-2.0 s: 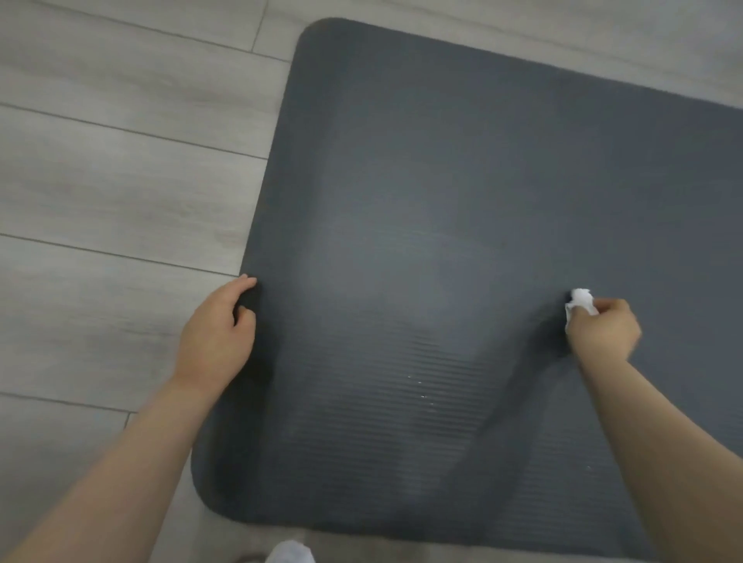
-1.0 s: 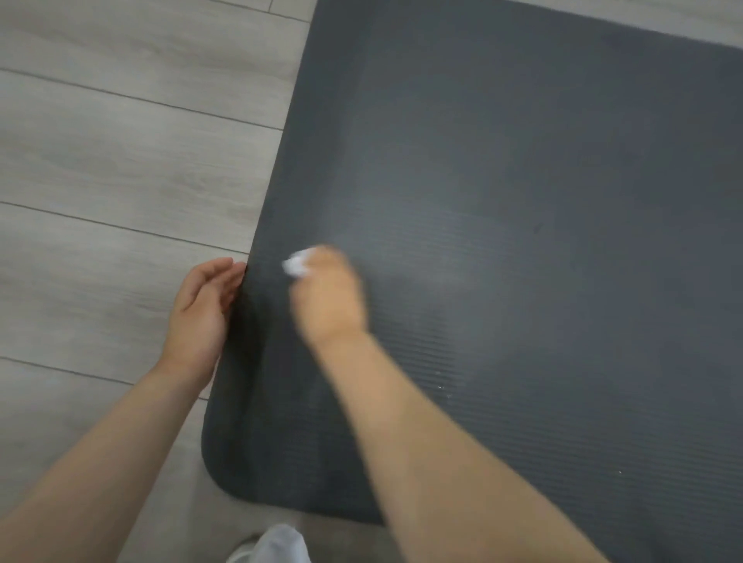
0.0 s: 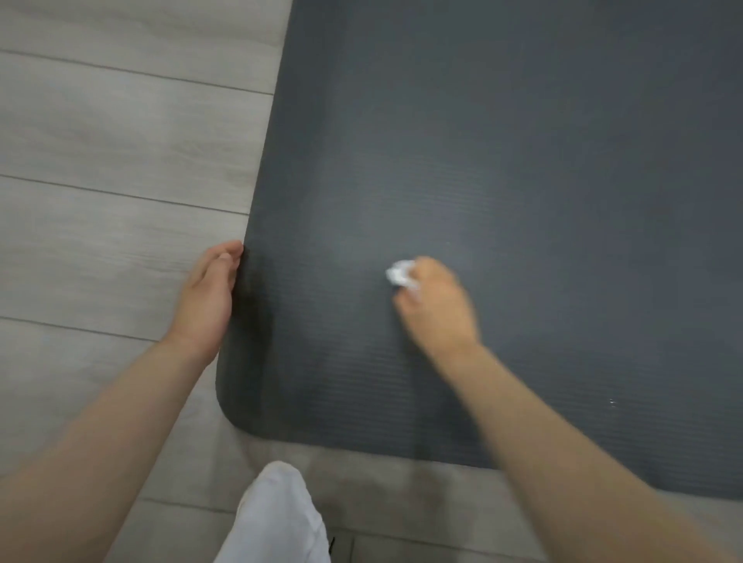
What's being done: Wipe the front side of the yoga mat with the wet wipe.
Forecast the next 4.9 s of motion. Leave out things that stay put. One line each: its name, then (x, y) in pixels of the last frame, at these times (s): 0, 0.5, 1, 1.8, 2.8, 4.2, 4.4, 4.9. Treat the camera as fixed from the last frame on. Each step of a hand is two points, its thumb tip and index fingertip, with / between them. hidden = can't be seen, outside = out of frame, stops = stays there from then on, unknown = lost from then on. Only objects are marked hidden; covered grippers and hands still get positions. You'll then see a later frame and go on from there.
crumpled white wet wipe: (403, 275) (483, 313) (568, 354) (481, 341) (214, 391) (489, 472) (453, 460) (228, 409)
left hand: (226, 257)/(242, 240) (216, 261)/(228, 243) (211, 283)/(227, 264) (205, 325)/(229, 322) (194, 390)/(211, 371) (221, 394)/(242, 384) (211, 367)/(232, 360) (193, 275)/(197, 251)
right hand: (413, 290)/(406, 280) (250, 314)/(246, 301) (560, 363)/(568, 367) (472, 352)/(484, 348) (231, 385)/(220, 378) (506, 480)/(508, 488) (463, 467)/(469, 470) (256, 410)/(240, 408)

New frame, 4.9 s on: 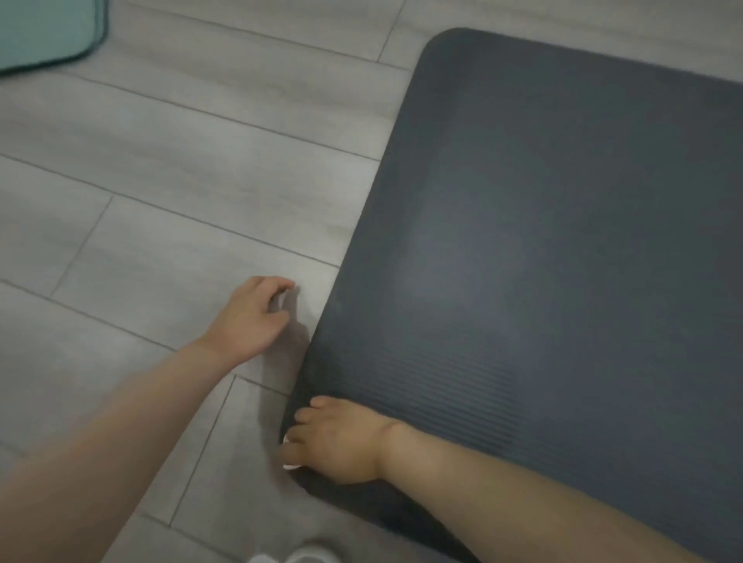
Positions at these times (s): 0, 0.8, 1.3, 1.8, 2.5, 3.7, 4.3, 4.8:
crumpled white wet wipe: (289, 457) (310, 384) (322, 342) (474, 174) (434, 200) (437, 232) (436, 258) (400, 487)
left hand: (281, 316)/(286, 292) (289, 285)/(302, 251) (317, 303)/(303, 255) (328, 327)/(306, 251) (328, 316)/(306, 249) (358, 334)/(375, 271) (358, 333)/(375, 272) (407, 334)/(400, 284)
right hand: (315, 465)/(300, 459) (273, 348)/(283, 331) (341, 351)/(334, 345) (473, 165)/(485, 165) (438, 196)/(448, 188) (441, 230)/(450, 225) (444, 264)/(445, 257) (424, 496)/(416, 494)

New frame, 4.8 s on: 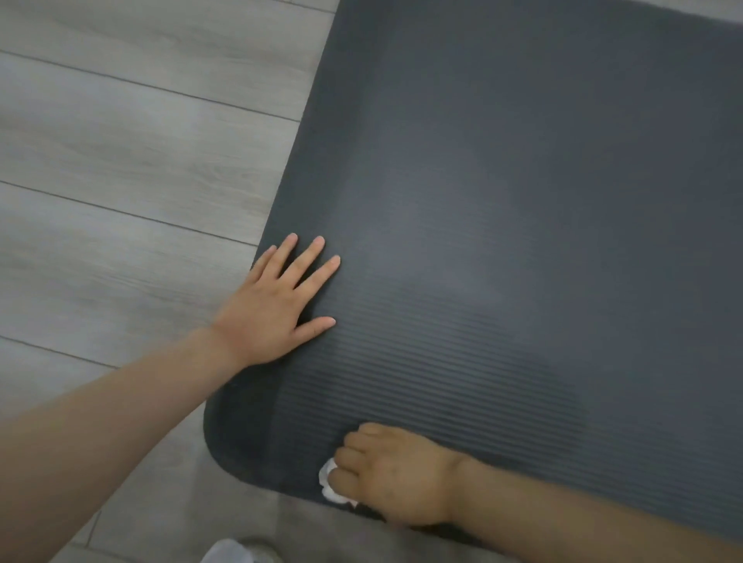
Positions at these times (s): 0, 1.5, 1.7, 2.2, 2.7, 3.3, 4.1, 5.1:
crumpled white wet wipe: (333, 483) (415, 441) (496, 179) (426, 471) (485, 379) (561, 211) (579, 252) (584, 517)
left hand: (337, 317)/(330, 262) (384, 352)/(404, 252) (386, 357)/(404, 253) (385, 355)/(402, 252) (384, 357)/(404, 253) (386, 358)/(404, 253) (430, 368)/(460, 262) (430, 366)/(460, 263)
right hand: (359, 489)/(351, 487) (438, 448)/(433, 447) (516, 185)/(511, 175) (448, 482)/(446, 480) (499, 390)/(487, 383) (570, 210)/(579, 216) (599, 261)/(594, 257) (606, 549)/(602, 527)

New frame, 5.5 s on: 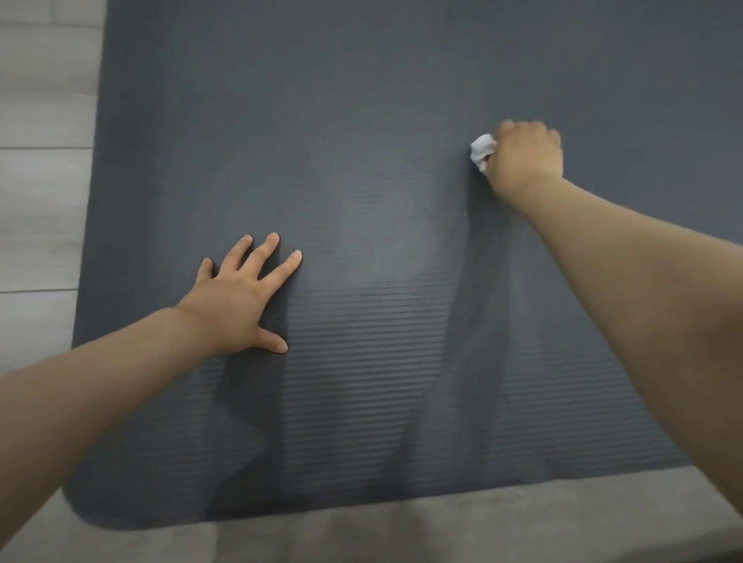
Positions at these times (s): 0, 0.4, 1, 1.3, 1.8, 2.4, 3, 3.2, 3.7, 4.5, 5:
crumpled white wet wipe: (483, 152) (483, 386) (458, 388) (350, 221) (289, 161) (290, 160) (164, 110) (91, 134) (420, 101) (347, 59) (394, 30)
left hand: (293, 349)/(298, 248) (293, 347)/(296, 244) (294, 344)/(290, 249) (245, 293)/(238, 242) (133, 244)/(96, 202) (113, 148)/(69, 135) (121, 163)/(83, 142) (128, 164)/(84, 139) (124, 163)/(83, 141) (128, 163)/(86, 142) (129, 163)/(91, 143)
right hand: (499, 157)/(512, 144) (503, 403)/(489, 385) (483, 407)/(473, 395) (364, 228)/(365, 219) (297, 166)/(294, 153) (293, 158)/(291, 151) (166, 109)/(177, 112) (89, 129)/(113, 128) (409, 100)/(425, 125) (342, 67)/(360, 69) (383, 35)/(416, 47)

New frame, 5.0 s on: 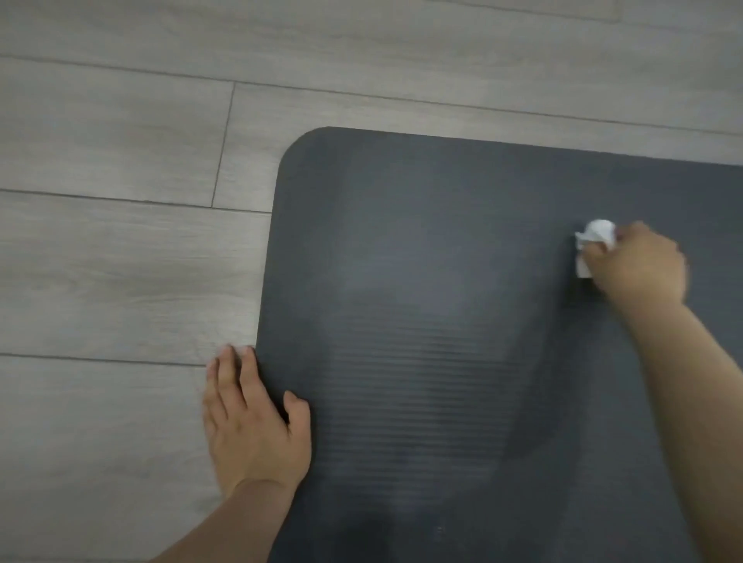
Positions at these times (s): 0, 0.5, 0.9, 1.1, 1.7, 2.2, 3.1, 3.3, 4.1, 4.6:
crumpled white wet wipe: (594, 241) (285, 206) (622, 202) (343, 150) (544, 154) (546, 140) (264, 133) (282, 343) (289, 276) (320, 367)
right hand: (584, 250)/(620, 263) (296, 220)/(304, 209) (610, 202)/(623, 229) (343, 167)/(361, 158) (529, 163)/(544, 172) (543, 154)/(564, 157) (272, 143)/(282, 137) (295, 346)/(286, 331) (310, 279)/(294, 270) (340, 356)/(331, 362)

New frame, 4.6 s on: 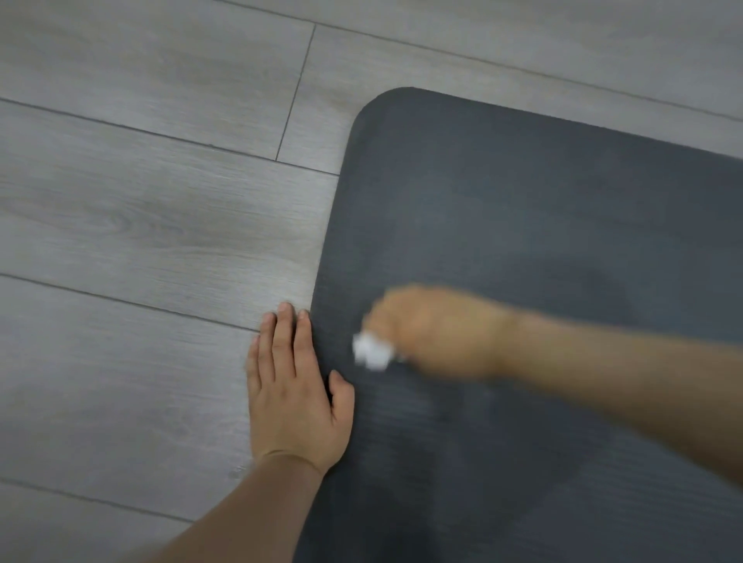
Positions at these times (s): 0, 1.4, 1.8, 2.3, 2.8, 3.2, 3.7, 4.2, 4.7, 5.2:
crumpled white wet wipe: (374, 351) (467, 284) (627, 121) (633, 133) (600, 244) (592, 355) (689, 255) outside (686, 366) outside
right hand: (398, 342)/(386, 347) (477, 286)/(474, 280) (639, 150)/(660, 123) (649, 157)/(656, 135) (619, 249)/(616, 244) (611, 375)/(601, 360) (708, 273)/(710, 267) outside (700, 385)/(673, 377) outside

